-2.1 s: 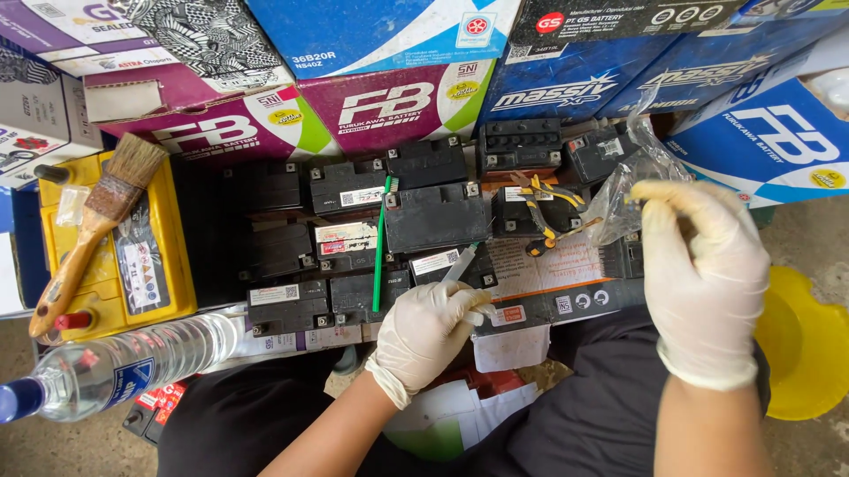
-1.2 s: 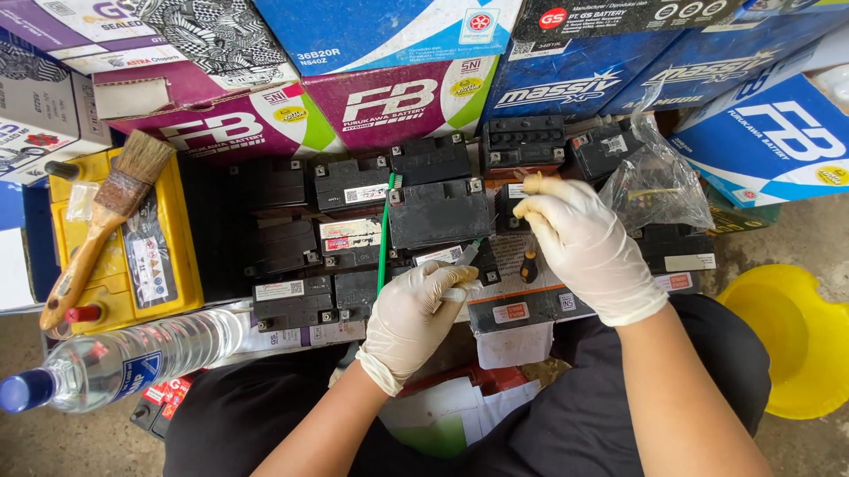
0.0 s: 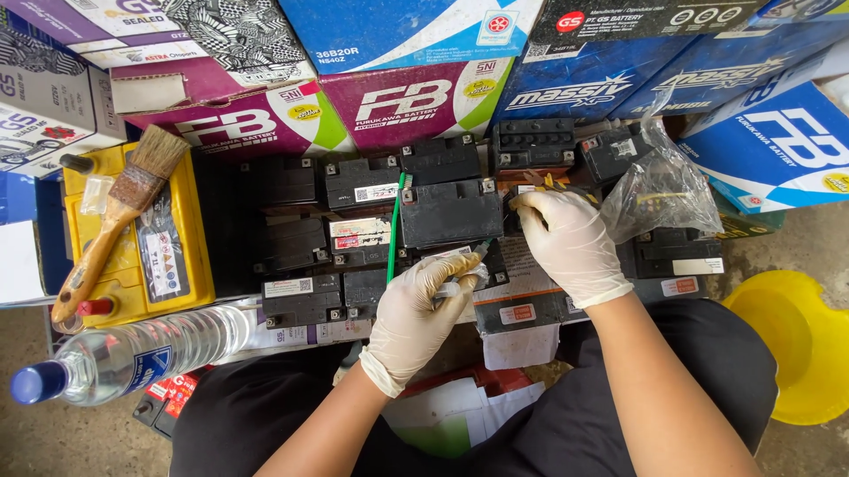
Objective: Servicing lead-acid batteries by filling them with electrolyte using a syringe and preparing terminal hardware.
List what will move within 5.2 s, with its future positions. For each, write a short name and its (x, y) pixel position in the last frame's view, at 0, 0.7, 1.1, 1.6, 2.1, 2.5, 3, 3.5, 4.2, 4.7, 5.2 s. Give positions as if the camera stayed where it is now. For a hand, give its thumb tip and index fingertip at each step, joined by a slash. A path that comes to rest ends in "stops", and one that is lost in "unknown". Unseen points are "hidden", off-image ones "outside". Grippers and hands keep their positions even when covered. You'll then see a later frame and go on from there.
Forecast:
white syringe plunger: (447, 289) (444, 288) (421, 279) (412, 282) (410, 286) (407, 282) (406, 283) (408, 288) (404, 288) (384, 284) (380, 286)
small black rubber plunger tip: hidden (513, 205) (491, 232) (459, 272) (461, 270) (459, 271) (457, 271) (461, 273) (457, 272) (439, 270) (439, 275)
small scrap of clear plastic film: (476, 273) (475, 273) (470, 269) (456, 282) (456, 269) (456, 268) (457, 267) (457, 266) (460, 267) (449, 267) (445, 271)
left hand: (476, 278)/(478, 263) (475, 275)/(477, 261) (465, 272)/(463, 257) (453, 272)/(467, 260) (467, 278)/(467, 258) (455, 271)/(466, 260) (460, 272)/(471, 256) (467, 280)/(461, 255) (453, 276)/(462, 257) (436, 278)/(444, 247) (442, 280)/(442, 261)
right hand: (524, 208)/(515, 208) (521, 209)/(514, 207) (503, 269)/(488, 250) (467, 272)/(473, 266) (470, 271)/(470, 261) (465, 273)/(467, 263) (463, 273)/(465, 263) (471, 280)/(467, 248) (472, 279)/(473, 251) (456, 279)/(459, 267) (454, 288)/(449, 286)

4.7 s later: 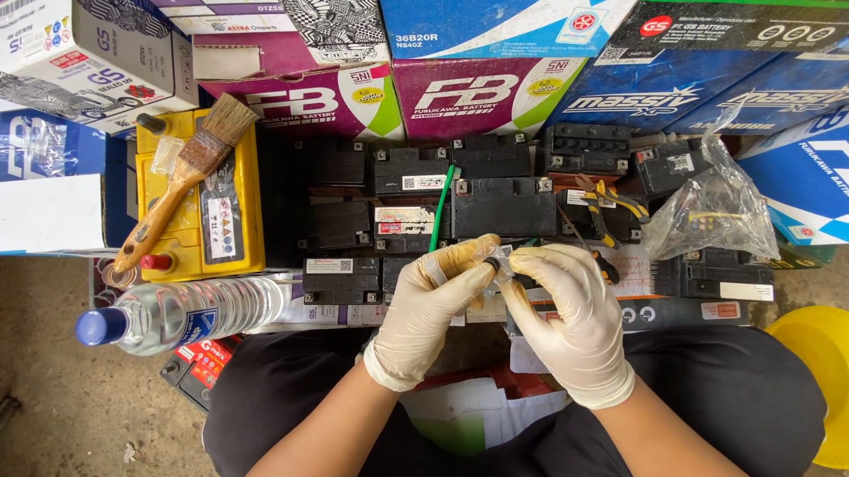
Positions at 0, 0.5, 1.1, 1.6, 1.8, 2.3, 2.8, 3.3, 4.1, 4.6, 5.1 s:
white syringe plunger: (434, 272) (432, 272) (435, 276) (448, 288) (459, 290) (440, 280) (435, 278) (430, 275) (434, 284) (436, 289) (443, 291)
small black rubber plunger tip: (492, 264) (493, 268) (493, 271) (508, 281) (509, 278) (500, 274) hidden hidden hidden (504, 290) (501, 287)
small scrap of clear plastic film: (503, 261) (499, 265) (500, 272) (500, 279) (507, 278) (500, 273) hidden hidden (492, 274) (502, 289) (501, 285)
left hand: (488, 271)/(497, 241) (497, 273)/(495, 255) (504, 277)/(498, 262) (505, 294)/(515, 258) (518, 309)/(521, 261) (494, 276)/(509, 257) (490, 278)/(501, 266) (487, 276)/(493, 260) (510, 286)/(513, 264) (498, 297)/(518, 279) (499, 300)/(519, 275)
right hand: (509, 274)/(517, 261) (508, 282)/(505, 280) (505, 283)/(501, 281) (516, 280)/(525, 236) (513, 277)/(522, 234) (511, 287)/(516, 239) (501, 283)/(506, 277) (498, 275)/(499, 278) (507, 283)/(501, 282) (512, 296)/(521, 280) (507, 300)/(517, 290)

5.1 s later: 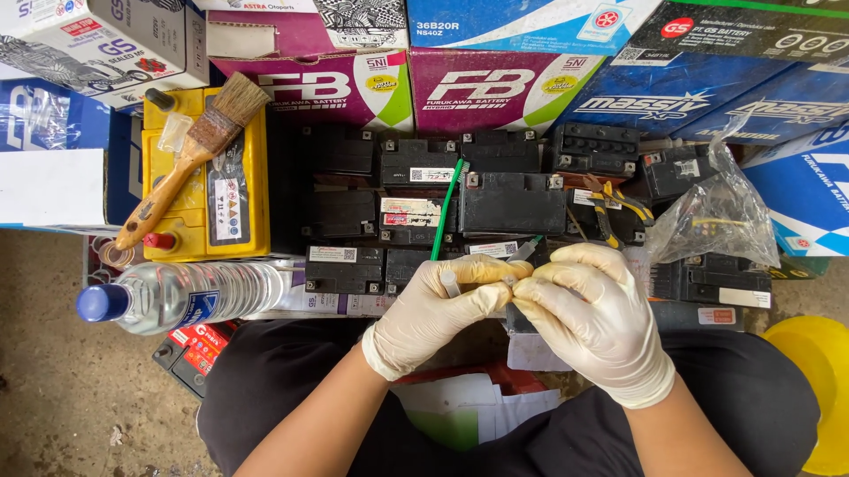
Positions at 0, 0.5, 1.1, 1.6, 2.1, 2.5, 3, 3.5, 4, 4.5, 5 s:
white syringe plunger: (450, 284) (455, 285) (457, 284) (456, 295) (447, 312) (440, 304) (439, 296) (439, 301) (438, 300) (427, 284) (431, 284)
small black rubber plunger tip: (509, 281) (513, 273) (515, 280) (517, 286) (519, 294) (509, 286) (503, 284) (506, 289) (504, 281) (489, 265) (475, 255)
small scrap of clear plastic film: (509, 280) (513, 272) (515, 279) (517, 285) (519, 293) (509, 284) (503, 283) (506, 288) (504, 279) (489, 264) (475, 254)
left hand: (507, 294)/(526, 270) (503, 285)/(525, 260) (506, 294)/(531, 283) (511, 297)/(534, 271) (512, 308)/(522, 281) (506, 297)/(516, 273) (506, 293)/(516, 270) (507, 298)/(518, 275) (504, 294)/(512, 268) (491, 278)/(495, 256) (482, 261)/(479, 252)
right hand: (514, 295)/(525, 284) (513, 278)/(523, 275) (511, 288)/(519, 280) (527, 278)/(534, 281) (528, 281)/(539, 288) (521, 283)/(524, 286) (515, 284)/(515, 283) (509, 287)/(524, 286) (512, 281)/(515, 283) (514, 295)/(500, 260) (484, 327)/(502, 284)

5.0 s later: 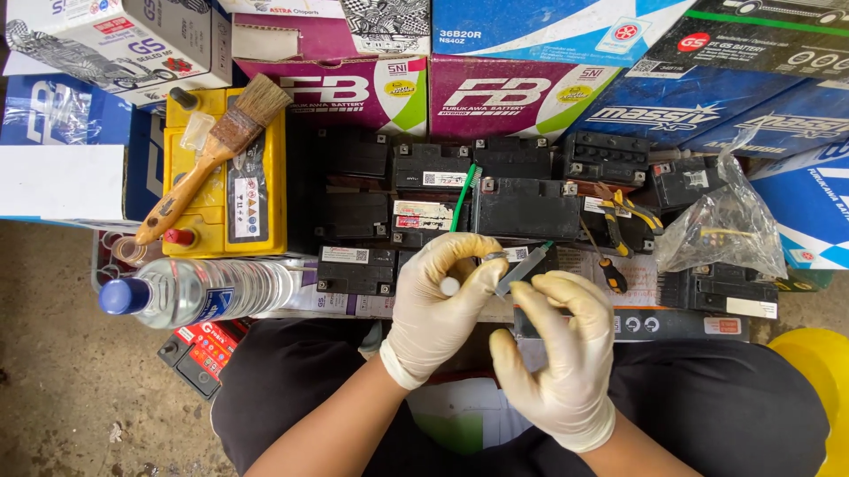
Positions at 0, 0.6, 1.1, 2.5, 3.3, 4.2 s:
white syringe plunger: (450, 286) (500, 309) (539, 281) (521, 283) (514, 284) (514, 286)
small black rubber plunger tip: (495, 258) (500, 272) (504, 286) (504, 287) (506, 281) hidden
small scrap of clear plastic film: (495, 257) (502, 272) (508, 286) (505, 287) hidden hidden
left hand: (502, 264)/(498, 256) (518, 295)/(522, 263) (505, 298)/(509, 290) (507, 300)/(508, 286) (502, 297)/(515, 264) (508, 296)/(512, 259)
right hand: (502, 329)/(521, 288) (509, 310)/(505, 294) (552, 299)/(550, 263) (538, 308)/(535, 278) (531, 303)/(533, 277) (526, 300)/(530, 283)

